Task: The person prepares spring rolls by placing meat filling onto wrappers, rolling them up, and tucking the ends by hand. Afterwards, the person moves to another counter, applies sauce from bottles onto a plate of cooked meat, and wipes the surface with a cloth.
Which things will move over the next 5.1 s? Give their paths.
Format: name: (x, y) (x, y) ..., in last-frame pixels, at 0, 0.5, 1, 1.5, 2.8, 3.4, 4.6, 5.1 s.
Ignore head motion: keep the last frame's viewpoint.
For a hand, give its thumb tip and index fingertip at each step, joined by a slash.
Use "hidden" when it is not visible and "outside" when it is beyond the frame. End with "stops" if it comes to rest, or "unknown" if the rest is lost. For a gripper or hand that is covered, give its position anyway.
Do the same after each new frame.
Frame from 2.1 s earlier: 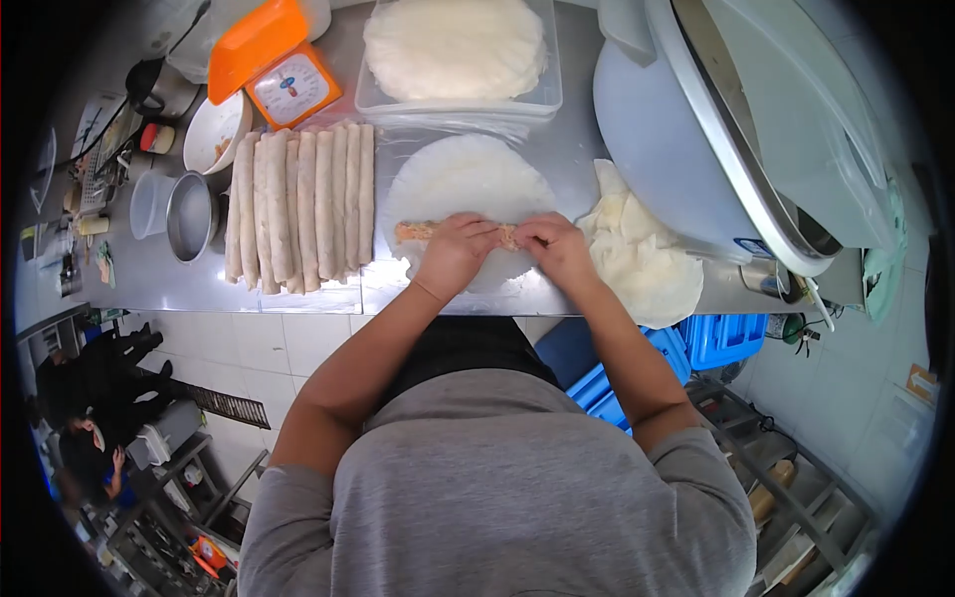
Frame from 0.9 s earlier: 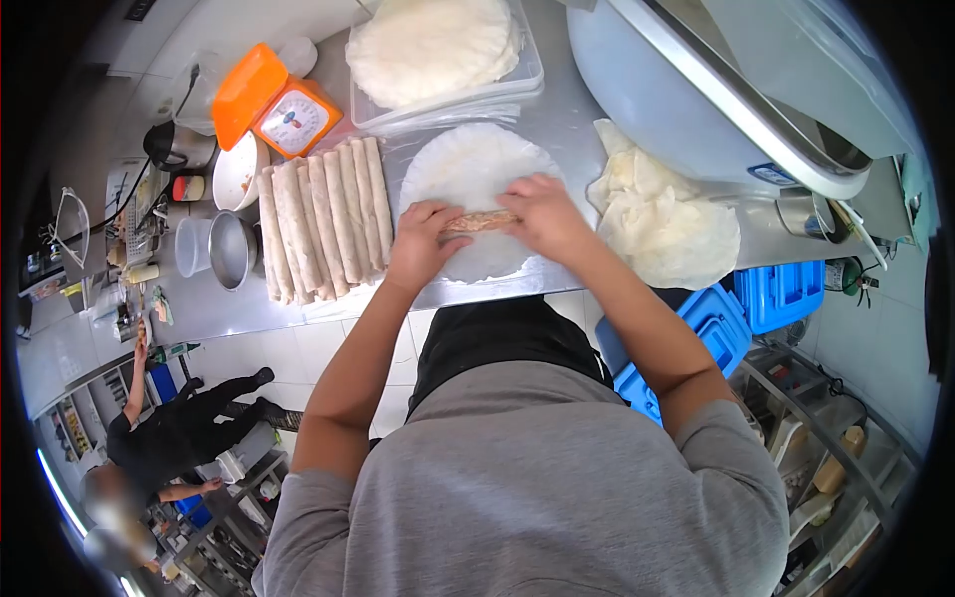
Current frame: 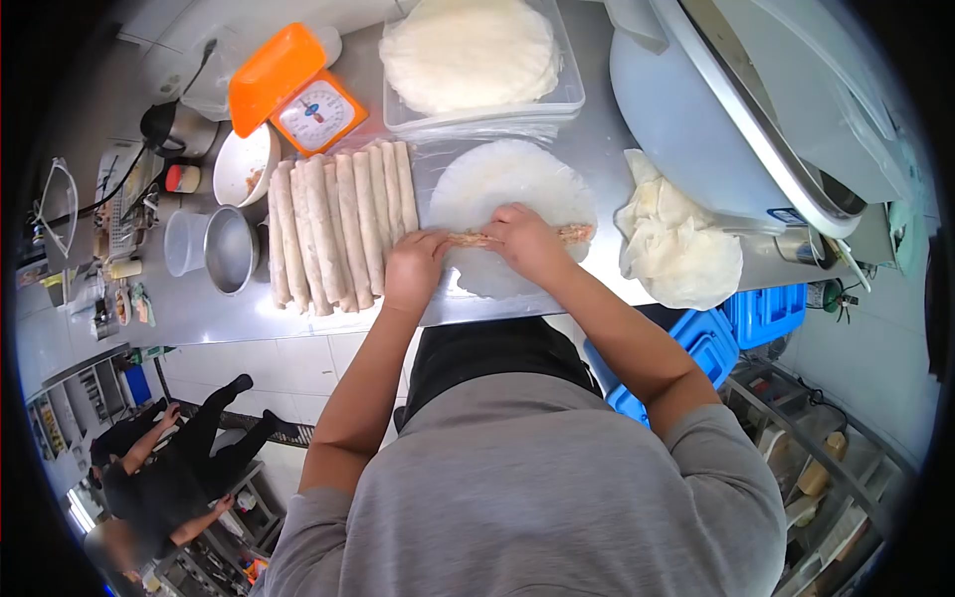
spring roll (wrapper with meat filling): (507, 234) (504, 236) (506, 242) (528, 244) (537, 218) (503, 215) (248, 303) (360, 281)
left hand: (446, 244)/(445, 234) (460, 249)/(459, 229) (498, 248)/(497, 233) (540, 249)/(543, 234) (469, 188)/(463, 186) (503, 237)/(493, 213) (231, 373)/(224, 363) (385, 307)/(396, 283)
right hand: (491, 250)/(491, 237) (474, 247)/(475, 238) (533, 237)/(530, 229) (553, 248)/(548, 224) (574, 224)/(579, 211) (515, 236)/(519, 217) (216, 292)/(236, 262) (483, 152)/(493, 170)

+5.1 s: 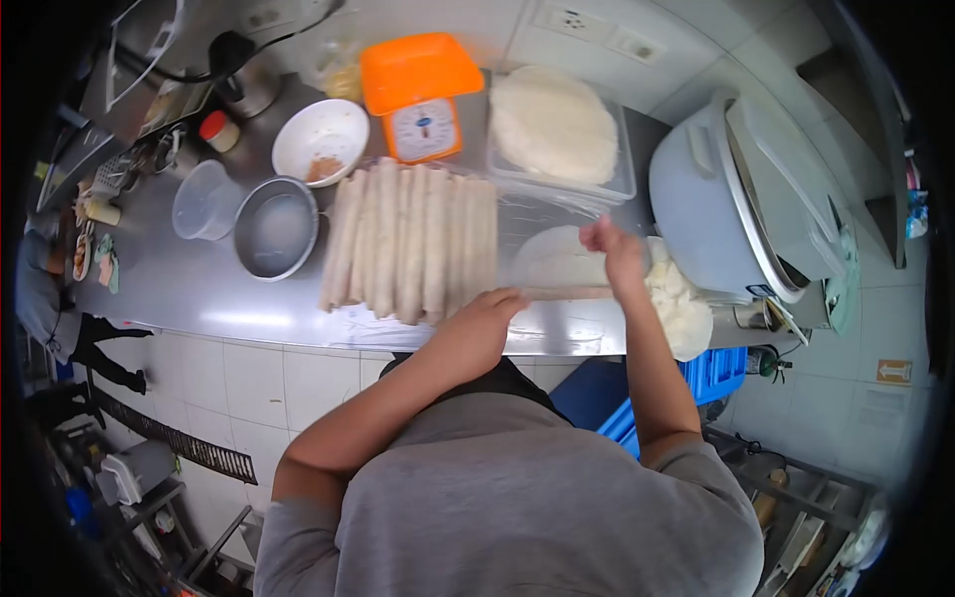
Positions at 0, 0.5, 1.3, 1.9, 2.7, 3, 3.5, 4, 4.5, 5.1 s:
spring roll (wrapper with meat filling): (561, 287) (592, 287) (585, 292) (593, 293) (602, 303) (596, 311) (605, 301) (595, 282) (596, 269) (600, 255)
left hand: (508, 322)/(521, 302) (530, 296)/(526, 287) (510, 301)/(510, 291) (522, 298)/(524, 280) (573, 316)/(573, 297) (550, 318)/(546, 305) (556, 311)/(564, 297) (549, 280)/(550, 271) (556, 271)/(560, 262) (563, 281)/(570, 256)
right hand: (597, 218)/(583, 232) (531, 294)/(545, 240) (595, 274)/(618, 237) (610, 268)/(624, 240) (582, 312)/(584, 297) (594, 317)/(597, 305) (600, 309)/(597, 299) (598, 281)/(594, 275) (591, 269)/(589, 260) (595, 272)/(588, 253)

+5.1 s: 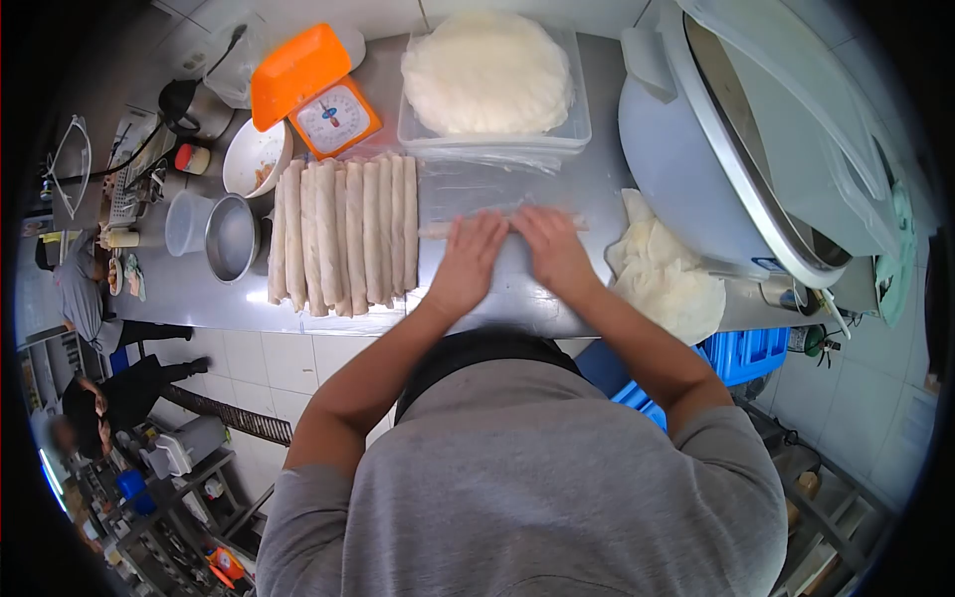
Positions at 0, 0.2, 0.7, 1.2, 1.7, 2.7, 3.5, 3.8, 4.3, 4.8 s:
spring roll (wrapper with meat filling): (504, 225) (505, 215) (477, 192) (475, 225) (488, 292) (443, 276) (474, 264) (480, 286) (498, 290) (502, 323)
left hand: (494, 255)/(499, 225) (504, 252)/(501, 209) (441, 193)/(447, 165) (518, 217)/(489, 237) (525, 308)/(508, 304) (544, 330)/(532, 301) (512, 261)/(499, 271) (521, 279)/(501, 296) (540, 313)/(520, 322) (554, 321)/(538, 329)
right hand: (529, 242)/(517, 219) (522, 244)/(515, 210) (529, 224)/(517, 215) (477, 305)/(482, 227) (519, 330)/(483, 290) (506, 245)/(485, 294) (469, 358)/(479, 261) (518, 376)/(482, 270) (555, 361)/(513, 295) (547, 414)/(505, 311)

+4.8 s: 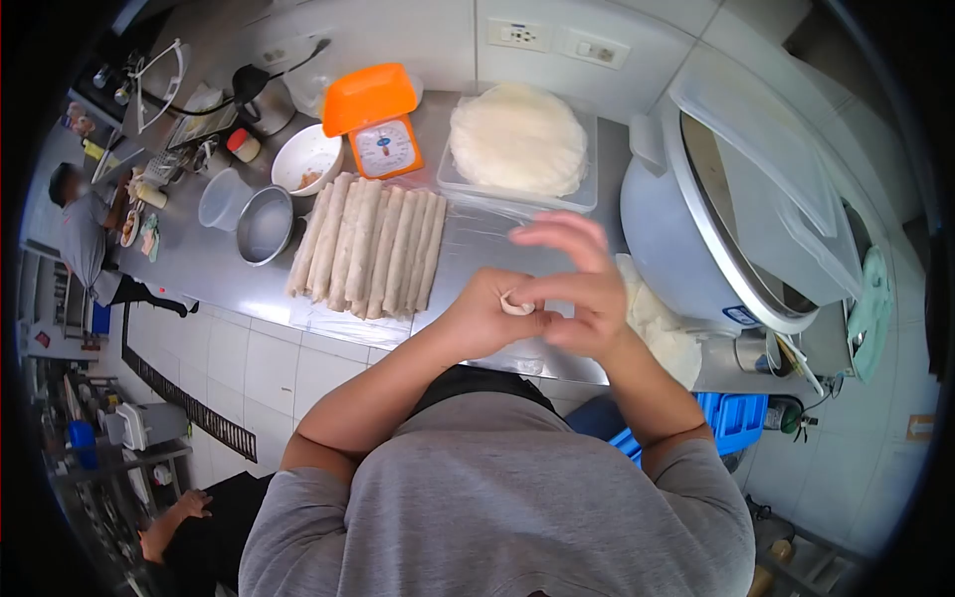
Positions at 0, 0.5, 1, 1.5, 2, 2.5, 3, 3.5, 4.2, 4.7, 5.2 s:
spring roll (wrapper with meat filling): (516, 301) (371, 337) (281, 268) (286, 234) hidden hidden hidden hidden hidden hidden hidden
clear squeeze bottle of pale oil: hidden hidden hidden hidden (142, 192) (142, 192) (142, 191) (136, 195) (106, 224) (102, 230) (101, 232)
left hand: (553, 317)/(539, 324) (416, 329)/(412, 345) (173, 359)/(174, 334) (163, 368)/(169, 358) (117, 330)/(122, 325) (106, 306)/(110, 303) (106, 278)/(110, 274) (102, 268)/(107, 265) stops
right hand: (550, 346)/(522, 288) (384, 383)/(364, 323) (272, 250)/(271, 222) (268, 202)/(272, 187) (119, 272)/(117, 267) (140, 237)/(140, 217) (145, 202)/(148, 184) (138, 197)/(142, 189) (110, 228)/(109, 214) (107, 235)/(104, 221) (105, 237)/(103, 223)

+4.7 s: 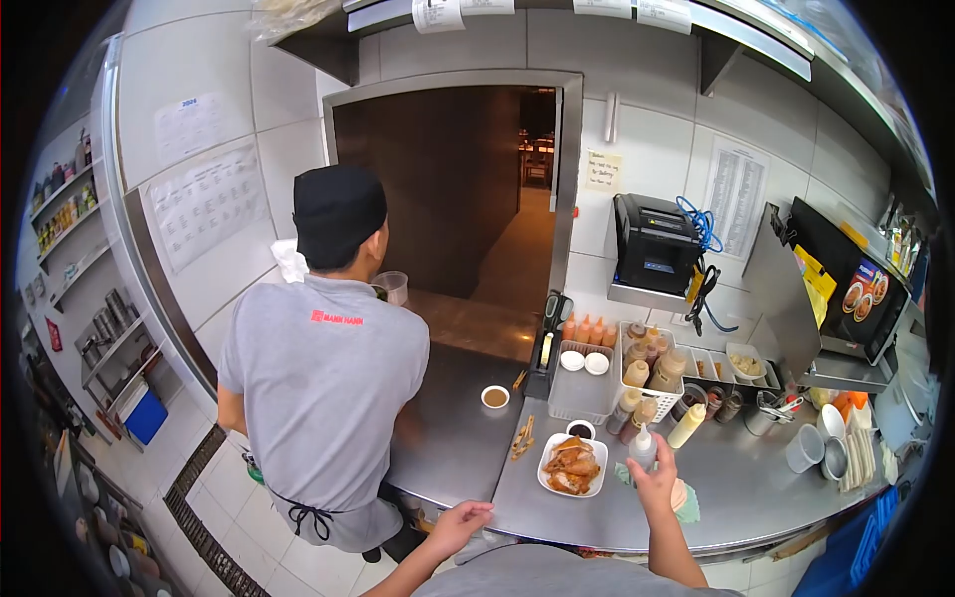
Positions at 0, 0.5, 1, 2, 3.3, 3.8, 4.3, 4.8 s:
clear squeeze bottle of pale oil: (642, 452) (630, 455) (634, 460) (625, 454) (645, 417) (632, 464) (667, 415) (667, 415)
left hand: (488, 516)/(492, 508) (481, 521)/(484, 513) (490, 519)/(493, 511) (514, 512)/(518, 508) (519, 507)/(525, 501) (518, 504)/(522, 500) (545, 505)/(541, 490) (573, 424)/(558, 408)
right hand: (628, 465)/(653, 436) (618, 468)/(640, 438) (621, 472)/(642, 444) (627, 461)/(627, 453) (624, 430)/(622, 431) (632, 477)/(633, 453) (646, 438)/(671, 423) (635, 434)/(647, 414)

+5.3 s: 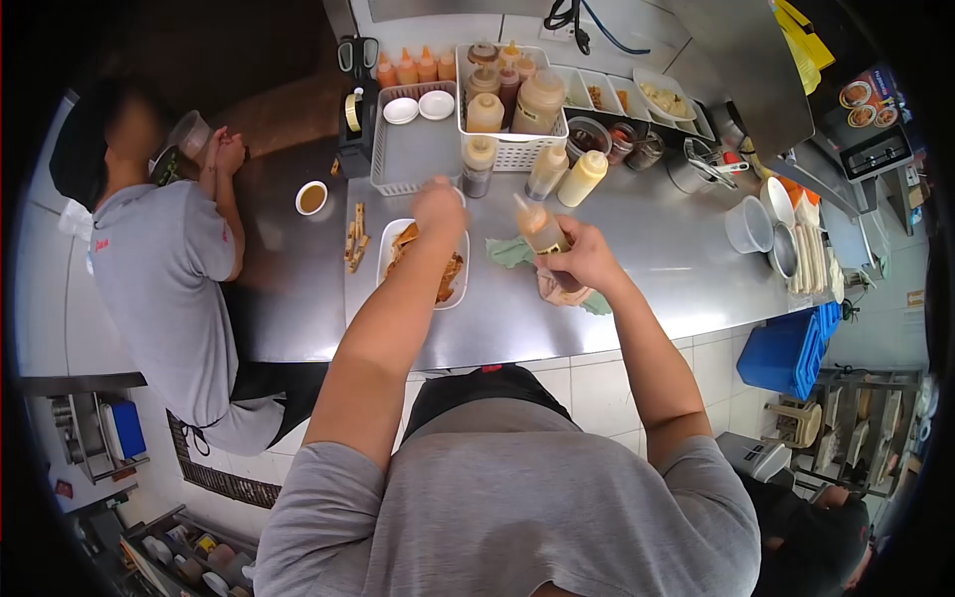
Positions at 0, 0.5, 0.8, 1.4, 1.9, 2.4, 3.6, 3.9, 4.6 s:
squeeze bottle of dark red sauce: (546, 242) (498, 235) (473, 238) (490, 231) (347, 227) (318, 220) (522, 209) stops
small white cup of dark sauce: (443, 197) (331, 226) (306, 244) stops
left hand: (463, 214)/(440, 190) (344, 241)/(316, 217) (321, 253)/(292, 239) (352, 307)/(327, 278) (362, 375)/(343, 349) (326, 406)/(307, 385) (417, 372)/(404, 345) (472, 396)/(465, 381) (499, 397)/(506, 366)
right hand: (539, 264)/(539, 228) (502, 245)/(503, 244) (477, 247)/(481, 246) (503, 238)/(498, 229) (367, 231)/(360, 220) (319, 228)/(322, 224) (526, 243)/(548, 207) (569, 293)/(573, 283) (664, 367)/(675, 353)

